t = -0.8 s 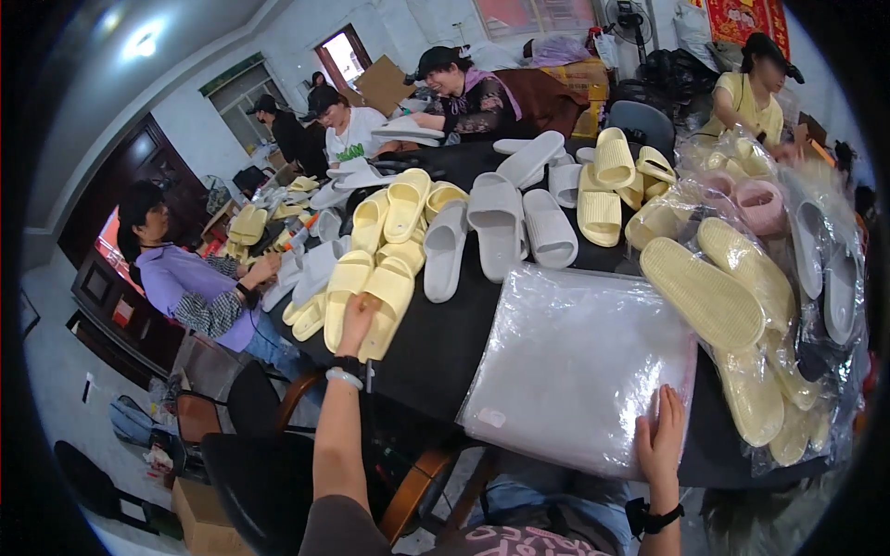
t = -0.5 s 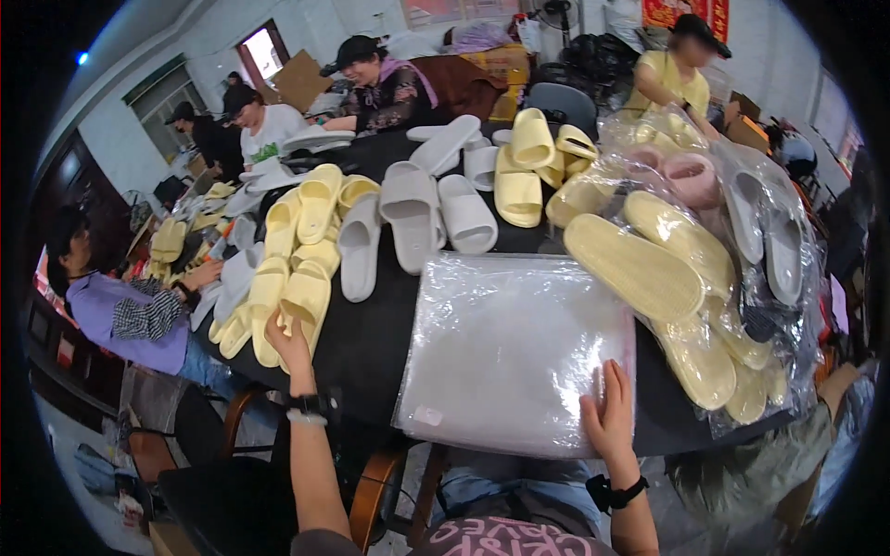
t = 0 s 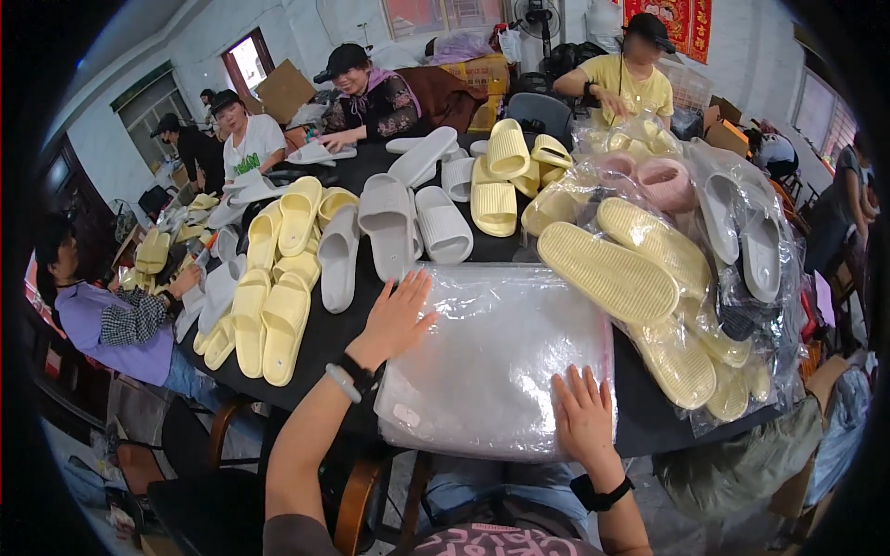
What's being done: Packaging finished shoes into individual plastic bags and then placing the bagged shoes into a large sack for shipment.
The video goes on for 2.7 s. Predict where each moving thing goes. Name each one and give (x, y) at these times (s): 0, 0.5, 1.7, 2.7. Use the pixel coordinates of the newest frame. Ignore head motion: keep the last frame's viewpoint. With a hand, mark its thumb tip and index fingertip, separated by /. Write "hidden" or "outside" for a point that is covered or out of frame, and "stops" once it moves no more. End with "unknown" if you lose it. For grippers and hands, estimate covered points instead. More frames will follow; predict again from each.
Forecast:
left hand: (433, 317)/(427, 279) (426, 328)/(413, 290) (476, 429)/(471, 388) (492, 418)/(479, 378)

